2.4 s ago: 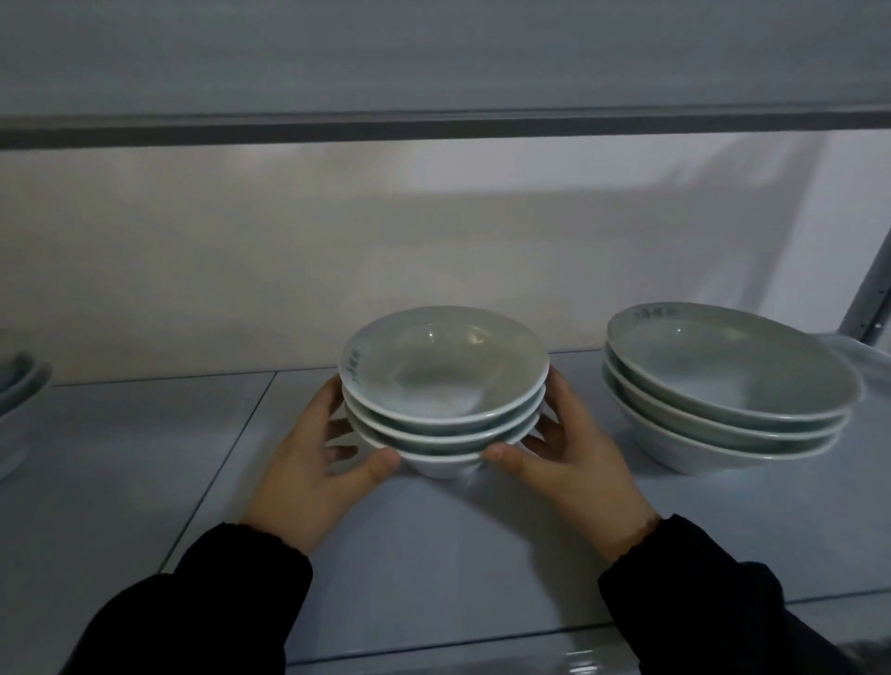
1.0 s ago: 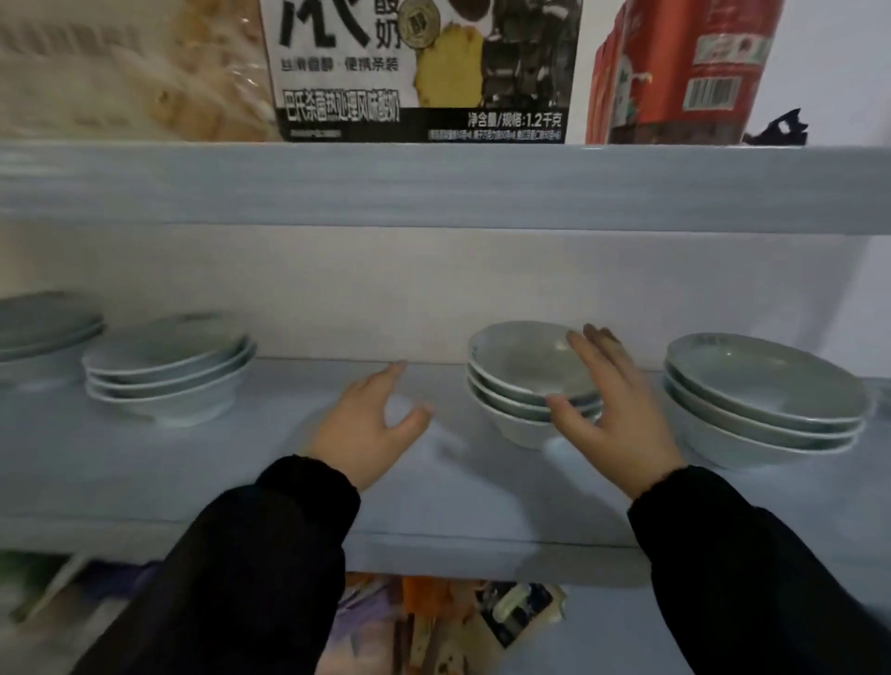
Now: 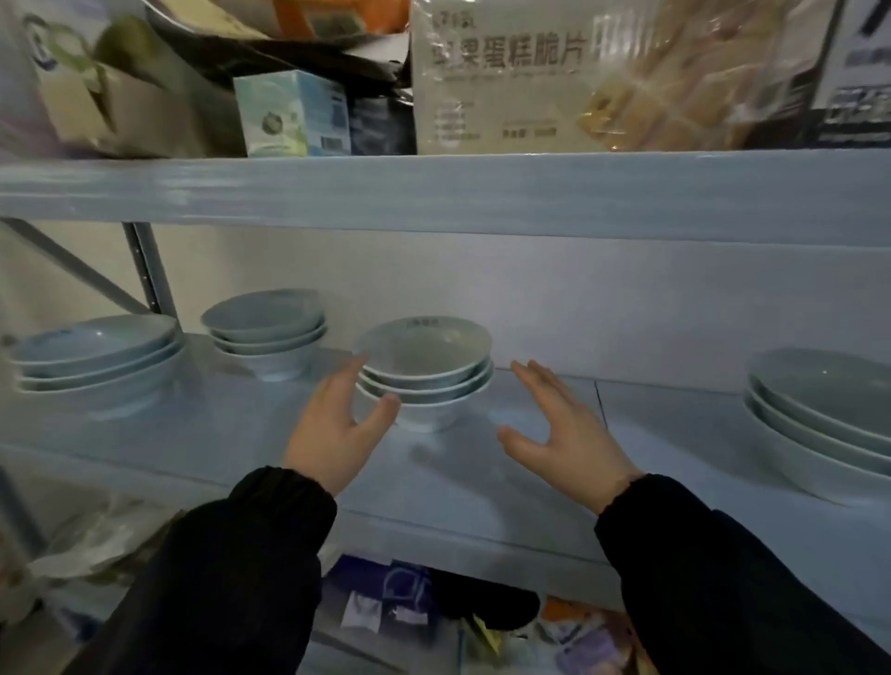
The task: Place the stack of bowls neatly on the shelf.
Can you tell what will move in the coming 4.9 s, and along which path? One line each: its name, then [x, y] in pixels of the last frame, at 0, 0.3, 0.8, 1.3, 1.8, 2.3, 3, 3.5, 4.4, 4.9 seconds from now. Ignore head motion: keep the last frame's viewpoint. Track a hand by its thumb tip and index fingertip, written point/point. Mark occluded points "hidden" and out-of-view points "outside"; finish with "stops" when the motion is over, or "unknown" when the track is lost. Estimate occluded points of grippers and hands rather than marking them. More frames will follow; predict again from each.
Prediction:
stack of three pale bowls: [423, 369] [423, 369] [431, 372] [523, 387] [577, 394] [583, 395] [599, 395] [607, 395] [619, 393] [619, 393]
left hand: [395, 392]/[369, 351] [381, 385]/[337, 349] [395, 393]/[376, 348] [493, 415]/[463, 351] [561, 420]/[517, 356] [565, 419]/[520, 365] [568, 427]/[542, 360] [569, 432]/[546, 361] [443, 389]/[421, 342] [281, 376]/[271, 333]
right hand: [499, 430]/[512, 360] [447, 407]/[476, 351] [434, 404]/[477, 340] [542, 426]/[594, 362] [624, 436]/[675, 374] [639, 441]/[687, 382] [641, 443]/[693, 376] [636, 448]/[675, 383] [556, 409]/[564, 340] [365, 399]/[383, 331]

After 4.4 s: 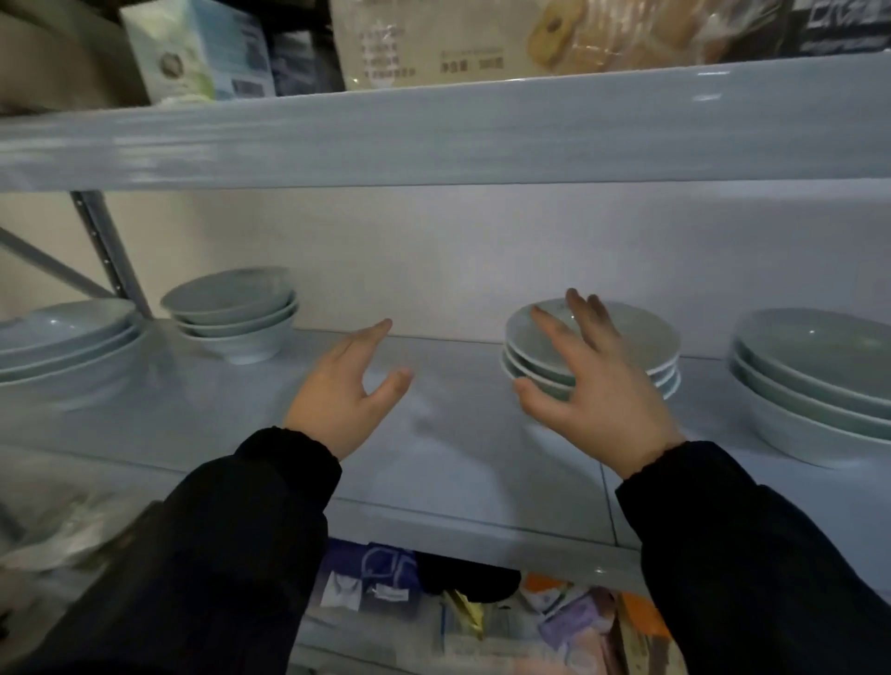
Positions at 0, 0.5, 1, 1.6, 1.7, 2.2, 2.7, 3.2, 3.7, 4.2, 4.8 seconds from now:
stack of three pale bowls: [232, 315] [232, 315] [232, 315] [232, 315] [232, 315] [248, 313] [279, 324] [343, 337] [390, 340] [403, 341] [405, 342]
left hand: [406, 365]/[383, 316] [233, 358]/[223, 313] [137, 352]/[142, 315] [190, 321]/[164, 295] [197, 323]/[165, 301] [202, 334]/[191, 308] [234, 354]/[216, 314] [299, 371]/[285, 324] [334, 369]/[331, 323] [342, 369]/[338, 322] [336, 376]/[337, 328]
right hand: [521, 381]/[533, 307] [323, 379]/[342, 306] [200, 373]/[228, 313] [213, 319]/[288, 285] [231, 322]/[297, 292] [228, 331]/[272, 300] [252, 351]/[295, 309] [324, 377]/[355, 326] [383, 388]/[419, 343] [391, 382]/[439, 327] [399, 381]/[441, 328]

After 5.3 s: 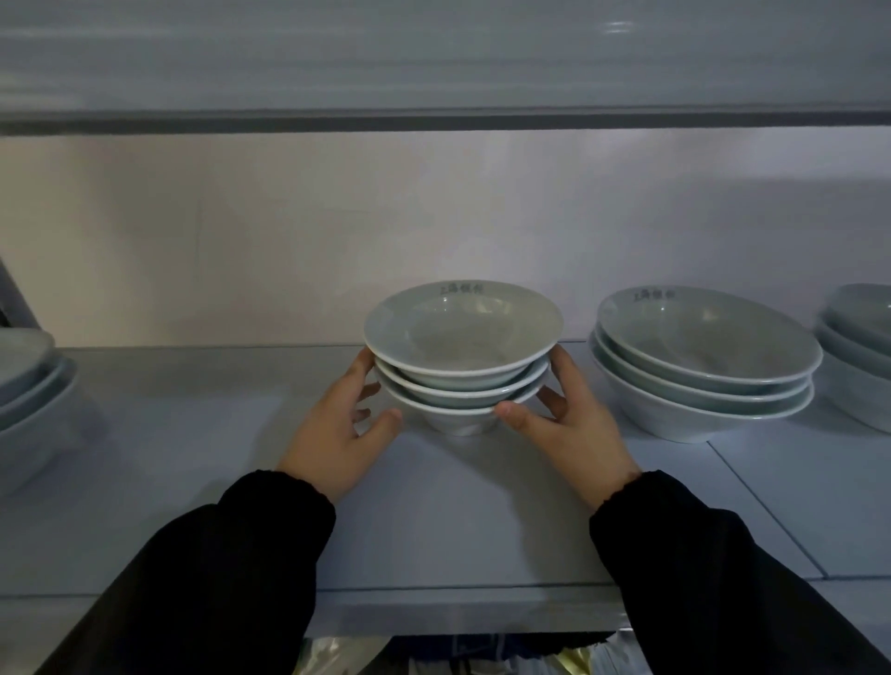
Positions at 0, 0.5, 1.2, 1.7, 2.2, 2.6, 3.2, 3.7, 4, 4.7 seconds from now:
stack of three pale bowls: [33, 406] [33, 406] [33, 406] [33, 406] outside [117, 378] [222, 363] [235, 361] stops
left hand: [395, 411]/[375, 342] [338, 425]/[317, 380] outside outside outside [45, 424]/[31, 365] [132, 413]/[154, 340] [151, 401]/[165, 335] [168, 400]/[162, 341] [145, 399]/[130, 343]
right hand: [498, 408]/[536, 336] [475, 426]/[477, 347] outside/[18, 375] outside outside/[13, 354] [121, 423]/[150, 344] [209, 411]/[289, 329] [235, 408]/[296, 328] [220, 405]/[279, 326] [219, 406]/[273, 334]

